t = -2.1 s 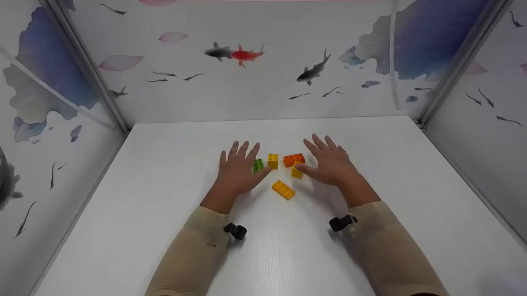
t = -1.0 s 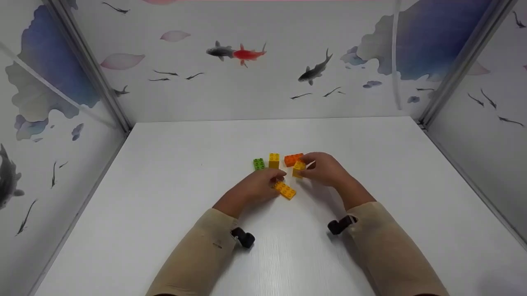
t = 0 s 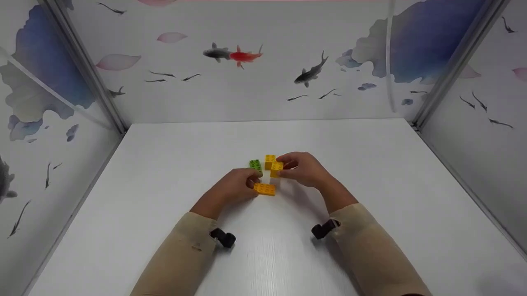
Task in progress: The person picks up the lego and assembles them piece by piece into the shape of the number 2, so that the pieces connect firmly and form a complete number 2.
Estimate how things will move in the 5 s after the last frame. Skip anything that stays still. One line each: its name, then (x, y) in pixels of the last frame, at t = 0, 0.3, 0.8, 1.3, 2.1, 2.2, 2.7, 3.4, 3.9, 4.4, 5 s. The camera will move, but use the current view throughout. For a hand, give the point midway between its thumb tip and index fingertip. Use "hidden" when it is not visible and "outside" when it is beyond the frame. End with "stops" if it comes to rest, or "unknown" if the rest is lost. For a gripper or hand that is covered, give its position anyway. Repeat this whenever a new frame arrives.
square yellow brick: (277, 169) (265, 170) (251, 177) stops
right hand: (281, 169) (269, 171) (256, 176) (254, 180) (254, 180) (254, 180) (255, 181) (259, 176) (282, 160) (295, 156) (297, 161)

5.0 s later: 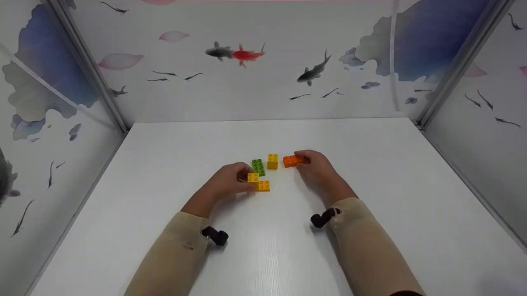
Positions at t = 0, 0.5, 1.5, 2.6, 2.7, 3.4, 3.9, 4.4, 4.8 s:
long orange brick: (293, 160) (295, 159) (276, 155) (259, 173) stops
right hand: (300, 161) (302, 158) (283, 155) (266, 173) stops

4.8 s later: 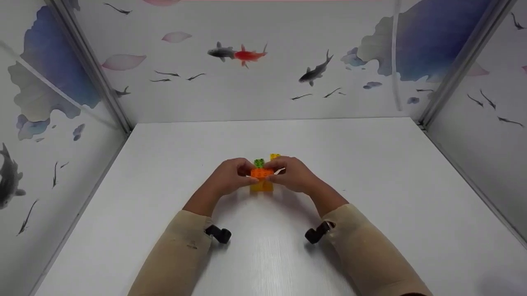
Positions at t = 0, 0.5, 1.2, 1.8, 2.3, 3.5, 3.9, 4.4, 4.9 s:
square yellow brick: (274, 156) (274, 156) (275, 161) (276, 155) (275, 156) (268, 166) stops
right hand: (268, 175) (277, 162) (280, 157) (280, 154) (279, 154) (273, 164) stops

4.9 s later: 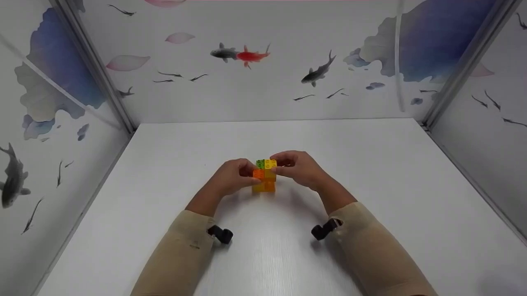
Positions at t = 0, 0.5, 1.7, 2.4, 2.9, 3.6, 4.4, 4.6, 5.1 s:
flat green brick: (260, 164) (260, 164) (261, 161) (263, 160) (270, 151) (272, 151) (264, 162) stops
right hand: (275, 166) (279, 156) (270, 163) (274, 162) (278, 151) (280, 152) (273, 162) stops

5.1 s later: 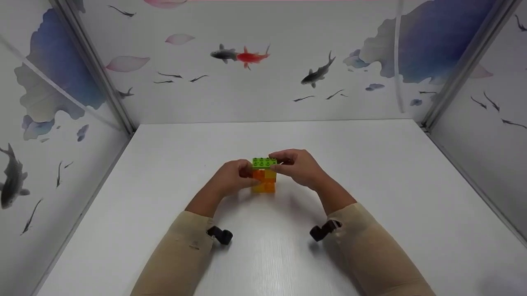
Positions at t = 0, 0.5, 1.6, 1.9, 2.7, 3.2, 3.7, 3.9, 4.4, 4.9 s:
square yellow brick: (259, 187) (258, 187) (258, 186) (258, 186) (259, 184) (260, 180) (261, 176) stops
long orange brick: (263, 177) (262, 177) (262, 176) (262, 176) (264, 174) (264, 171) stops
square yellow brick: (270, 174) (271, 174) (271, 173) (270, 173) (271, 167) (271, 162) (271, 155) (271, 155) (271, 159) (272, 159)
flat green brick: (264, 164) (265, 164) (265, 163) (265, 163) (264, 157) (265, 152) (266, 148) (264, 150) (264, 156) (264, 155)
left hand: (261, 179) (261, 179) (262, 178) (262, 178) (263, 173) (261, 169) (260, 170) (261, 170) (262, 172) (258, 166)
right hand: (274, 164) (274, 164) (279, 167) (279, 173) (278, 171) (280, 167) (280, 165) (281, 165) (282, 167) (284, 162)

